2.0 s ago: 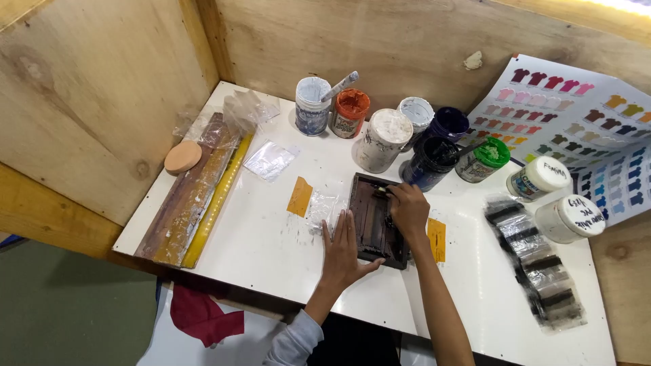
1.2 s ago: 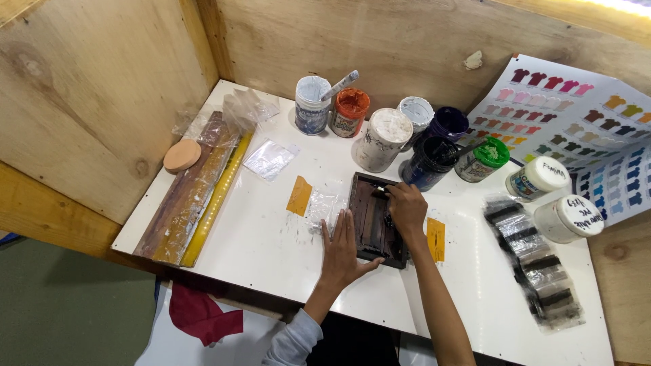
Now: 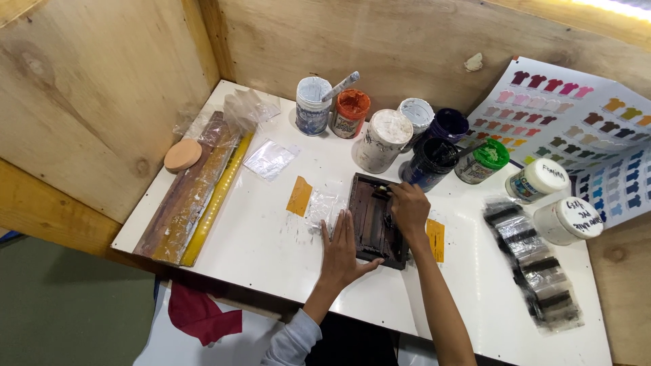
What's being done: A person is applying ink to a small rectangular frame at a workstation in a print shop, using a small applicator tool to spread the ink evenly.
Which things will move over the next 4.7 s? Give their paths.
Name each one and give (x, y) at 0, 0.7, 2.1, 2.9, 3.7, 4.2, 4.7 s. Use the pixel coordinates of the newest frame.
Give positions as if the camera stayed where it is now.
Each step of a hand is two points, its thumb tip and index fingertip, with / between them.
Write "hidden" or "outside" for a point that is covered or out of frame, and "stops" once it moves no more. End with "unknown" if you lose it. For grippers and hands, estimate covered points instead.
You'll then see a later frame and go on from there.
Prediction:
right hand: (389, 191)/(389, 189) (390, 192)/(391, 190) (394, 190)/(394, 187) (393, 185)/(391, 183) (389, 186)/(386, 187) (387, 190)/(389, 178) (386, 189)/(382, 174)

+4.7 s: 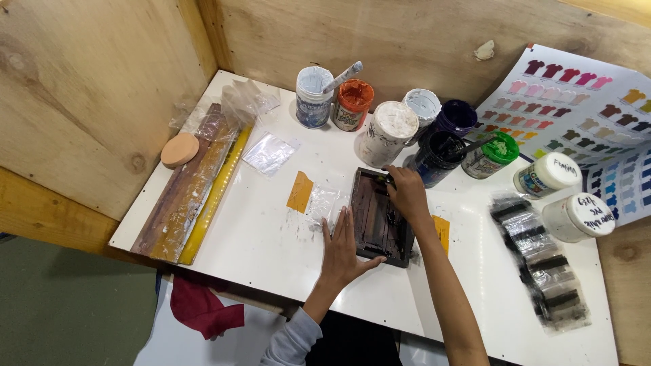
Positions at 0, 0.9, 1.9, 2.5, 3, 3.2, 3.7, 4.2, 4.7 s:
small yellow ink-stained squeegee: (384, 181) (384, 184) (379, 197) (376, 219) (373, 233) (372, 236) (379, 221) (386, 183) (384, 180)
right hand: (389, 185)/(385, 169) (391, 187)/(390, 180) (388, 202)/(383, 198) (386, 222)/(381, 217) (386, 237)/(379, 231) (385, 241)/(377, 233) (391, 225)/(388, 220) (394, 184)/(395, 184) (394, 183)/(390, 177)

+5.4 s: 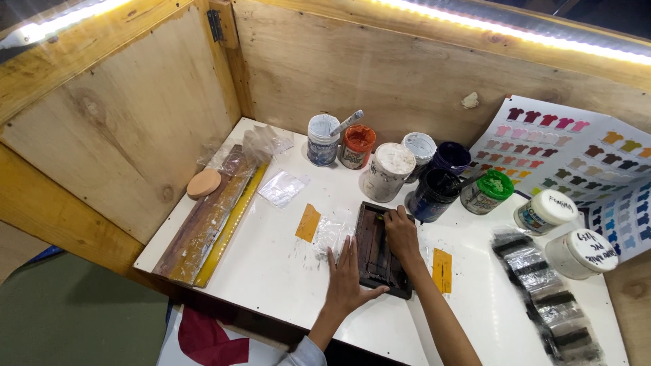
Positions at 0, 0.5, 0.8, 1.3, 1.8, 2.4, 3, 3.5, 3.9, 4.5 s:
small yellow ink-stained squeegee: (384, 219) (380, 236) (381, 248) (378, 261) (380, 252) (388, 213) (382, 237) (377, 260) (376, 272) (396, 216)
right hand: (394, 225)/(388, 218) (390, 246)/(385, 232) (392, 255)/(385, 243) (390, 269)/(385, 254) (393, 256)/(386, 252) (399, 219)/(395, 215) (391, 241)/(385, 236) (390, 266)/(383, 259) (390, 279)/(383, 273) (400, 218)/(397, 214)

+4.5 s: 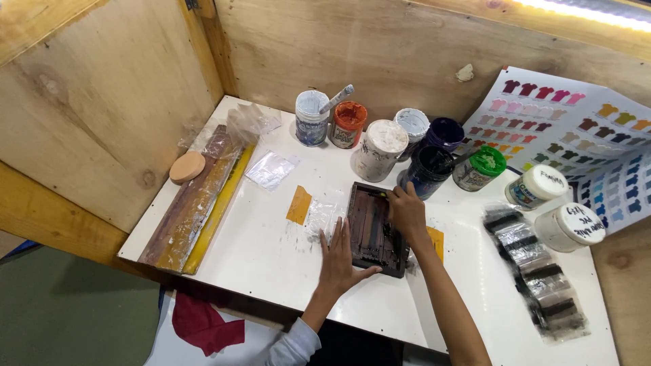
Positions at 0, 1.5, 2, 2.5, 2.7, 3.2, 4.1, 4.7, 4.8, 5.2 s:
small yellow ink-stained squeegee: (387, 196) (379, 238) (370, 253) (369, 250) (370, 242) (373, 222) (376, 199) (378, 192) (377, 193) (380, 197)
right hand: (391, 198)/(388, 194) (390, 240)/(386, 237) (378, 254)/(376, 251) (376, 255)/(375, 248) (377, 246)/(377, 239) (377, 223)/(382, 219) (381, 203)/(383, 197) (382, 196)/(383, 185) (381, 196)/(382, 184) (399, 228)/(405, 222)

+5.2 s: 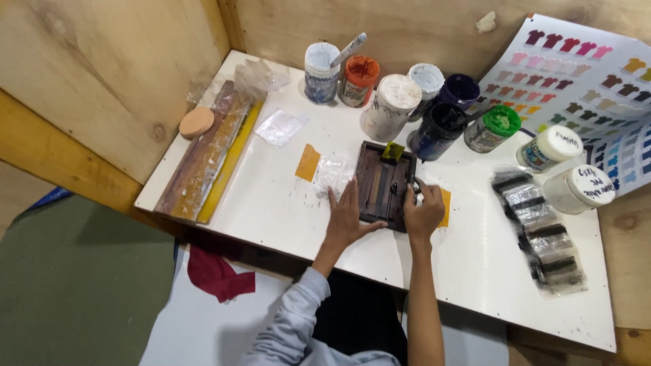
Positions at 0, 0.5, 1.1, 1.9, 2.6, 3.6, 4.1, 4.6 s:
small dark rectangular printing screen frame: (386, 186) (384, 186) (382, 187) (384, 186) (385, 187) (389, 186) (398, 188) (435, 190)
small yellow ink-stained squeegee: (393, 153) (393, 153) (393, 153) (393, 153) (393, 153) (393, 153) (411, 154) (450, 146)
left hand: (389, 226)/(357, 178) (390, 225)/(357, 178) (374, 202)/(348, 176) (374, 203)/(341, 176) (378, 207)/(340, 176) (379, 207)/(338, 177) (371, 205)/(338, 176) (327, 209)/(324, 176)
right hand: (411, 186)/(417, 180) (405, 213)/(417, 209) (406, 212)/(414, 211) (410, 211)/(413, 209) (413, 211)/(416, 209) (415, 211)/(417, 208) (424, 217)/(425, 214) (465, 227)/(473, 221)

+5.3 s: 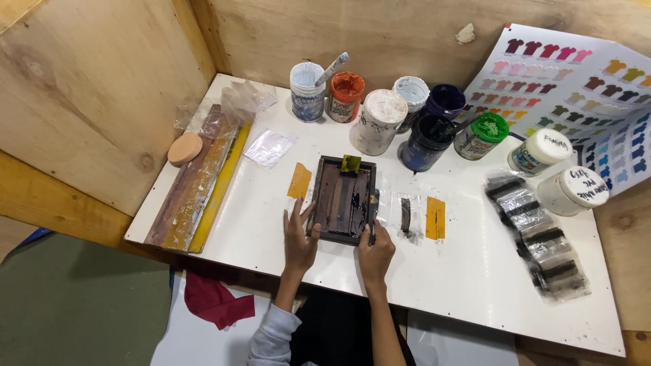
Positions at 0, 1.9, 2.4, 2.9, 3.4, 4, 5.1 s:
small yellow ink-stained squeegee: (350, 165) (351, 166) (351, 166) (351, 166) (352, 168) (352, 170) (365, 186)
right hand: (369, 226)/(374, 221) (436, 228)/(455, 206) (439, 230)/(461, 208) (415, 227)/(419, 207) (375, 175)/(367, 160) (359, 171)/(358, 163) (366, 190)/(372, 186)

